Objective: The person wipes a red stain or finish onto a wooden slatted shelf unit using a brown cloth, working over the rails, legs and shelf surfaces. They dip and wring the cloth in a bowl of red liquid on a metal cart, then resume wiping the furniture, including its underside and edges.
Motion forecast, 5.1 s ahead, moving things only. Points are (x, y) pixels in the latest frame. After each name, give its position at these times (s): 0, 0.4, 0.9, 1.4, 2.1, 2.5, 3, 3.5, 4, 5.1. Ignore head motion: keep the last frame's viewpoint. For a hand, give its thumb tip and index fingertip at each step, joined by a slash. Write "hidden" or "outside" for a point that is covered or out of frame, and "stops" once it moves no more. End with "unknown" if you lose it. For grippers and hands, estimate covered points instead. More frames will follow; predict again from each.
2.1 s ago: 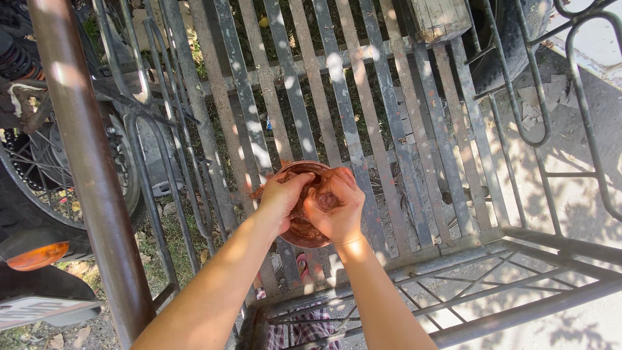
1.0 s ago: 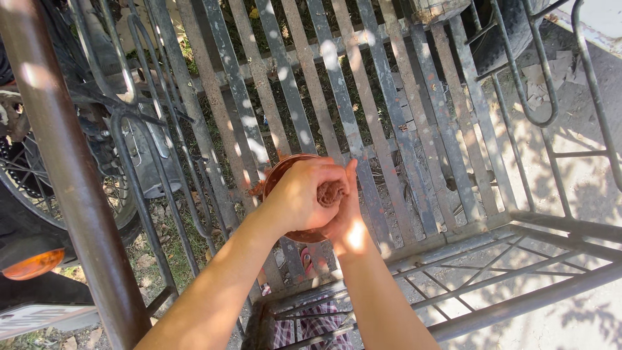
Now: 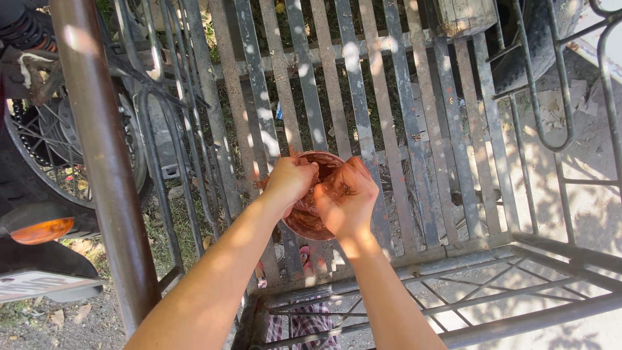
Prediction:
brown cloth: (319, 192) (316, 191) (334, 180) (350, 175) (349, 172) (340, 174) (344, 182) (350, 178) (342, 171) (368, 148)
left hand: (315, 164)/(315, 169) (323, 160)/(326, 167) (341, 161)/(324, 139) (360, 192)/(372, 170) (351, 129)/(351, 129) (375, 138)/(368, 151) (364, 145)/(348, 154) (358, 140)/(343, 146) (360, 152)/(343, 136) (352, 107)/(369, 130)
right hand: (322, 184)/(339, 191) (323, 180)/(335, 189) (365, 175)/(360, 168) (363, 183)/(332, 171) (374, 145)/(389, 149) (320, 217)/(332, 214) (321, 236)/(306, 221) (325, 225)/(313, 214) (334, 207)/(323, 197) (419, 125)/(426, 135)

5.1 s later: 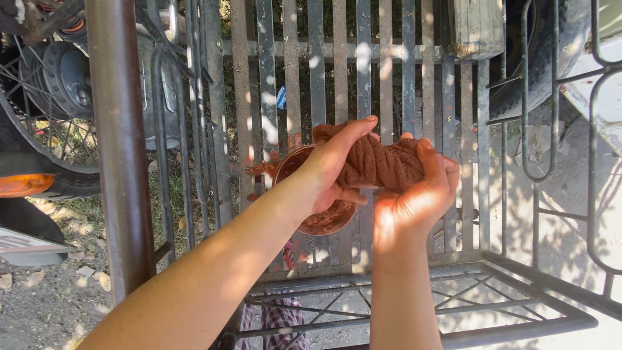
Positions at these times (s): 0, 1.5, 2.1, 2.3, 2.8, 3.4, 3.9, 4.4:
brown cloth: (377, 163) (343, 171) (350, 173) (369, 166) (348, 185) (328, 206) (333, 208) (345, 168)
left hand: (372, 123)/(380, 146) (359, 121)/(340, 137) (377, 149)/(355, 137) (378, 133)/(376, 124) (374, 142)/(365, 165) (365, 162)/(357, 160) (350, 169)/(343, 171) (339, 116)/(344, 119)
right hand: (429, 150)/(434, 161) (322, 221)/(295, 217) (401, 172)/(356, 164) (406, 154)/(401, 147) (319, 248)/(322, 249) (299, 249)/(292, 239) (288, 246)/(288, 239) (354, 201)/(354, 196)

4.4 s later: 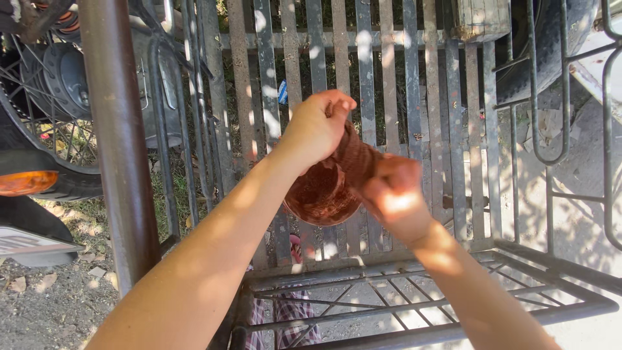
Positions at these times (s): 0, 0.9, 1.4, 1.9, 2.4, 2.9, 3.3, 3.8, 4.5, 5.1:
brown cloth: (356, 158) (387, 165) (368, 133) (346, 177) (330, 177) (349, 179) (388, 162) (397, 153) (363, 125) (428, 29)
left hand: (348, 105)/(353, 108) (355, 180)/(401, 127) (386, 114)/(392, 114) (371, 166)/(351, 160) (363, 117)/(351, 121) (369, 119)/(356, 125) (390, 128)/(367, 146) (368, 132)/(359, 129) (348, 73)/(357, 89) outside
right hand: (365, 192)/(366, 186) (406, 156)/(412, 132) (416, 126)/(413, 108) (339, 205)/(371, 140) (339, 193)/(340, 160) (371, 196)/(370, 157) (386, 178)/(411, 135) (416, 157)/(447, 123) (435, 107)/(412, 108) outside/(549, 15)

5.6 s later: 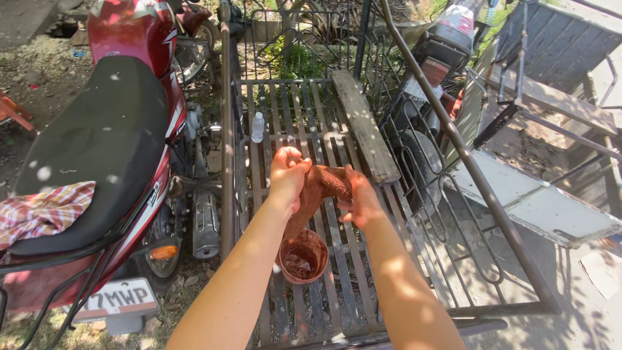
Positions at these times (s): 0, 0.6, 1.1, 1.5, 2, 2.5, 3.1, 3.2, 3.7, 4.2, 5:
brown cloth: (317, 190) (217, 179) outside outside outside outside outside outside outside outside outside
left hand: (309, 163)/(299, 158) (186, 158)/(173, 152) outside outside outside outside outside outside outside outside outside
right hand: (351, 170)/(347, 174) (231, 147)/(222, 150) outside outside outside outside outside outside outside outside outside

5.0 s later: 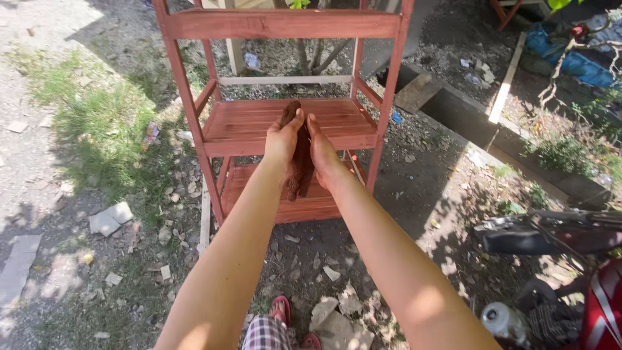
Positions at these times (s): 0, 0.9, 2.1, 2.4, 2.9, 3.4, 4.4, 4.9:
brown cloth: (299, 154) (276, 117) (249, 101) (248, 94) (247, 93) (251, 101) (260, 117) (275, 133)
left hand: (299, 110)/(301, 112) (259, 65)/(273, 72) (228, 67)/(244, 89) (227, 58)/(241, 69) (223, 58)/(236, 65) (228, 67)/(253, 88) (229, 97)/(235, 109) (263, 102)/(273, 110)
right hand: (311, 117)/(295, 123) (302, 108)/(279, 105) (245, 68)/(250, 62) (252, 68)/(255, 74) (253, 62)/(256, 77) (257, 59)/(260, 64) (277, 81)/(278, 99) (287, 108)/(284, 114)

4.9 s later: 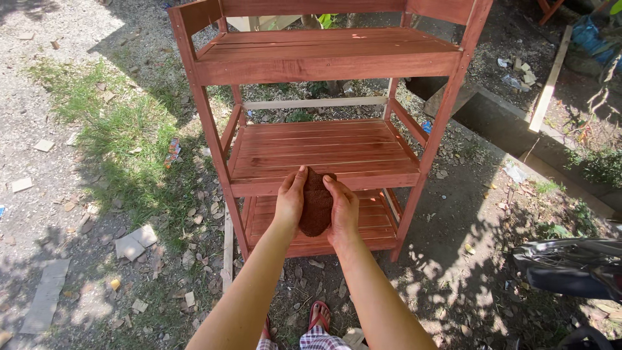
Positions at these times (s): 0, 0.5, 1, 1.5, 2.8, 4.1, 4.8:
brown cloth: (315, 202) (369, 199) (356, 129) (353, 69) (372, 81) (380, 83) (463, 63)
left hand: (302, 168)/(312, 172) (359, 174)/(351, 178) (316, 129)/(310, 129) (230, 113)/(227, 110) (305, 88)/(300, 76) (352, 94)/(350, 84) (408, 90)/(409, 76)
right hand: (331, 176)/(325, 177) (391, 180)/(366, 178) (358, 116)/(371, 106) (337, 64)/(370, 65) (361, 83)/(381, 71) (369, 87)/(390, 74) (453, 72)/(472, 54)

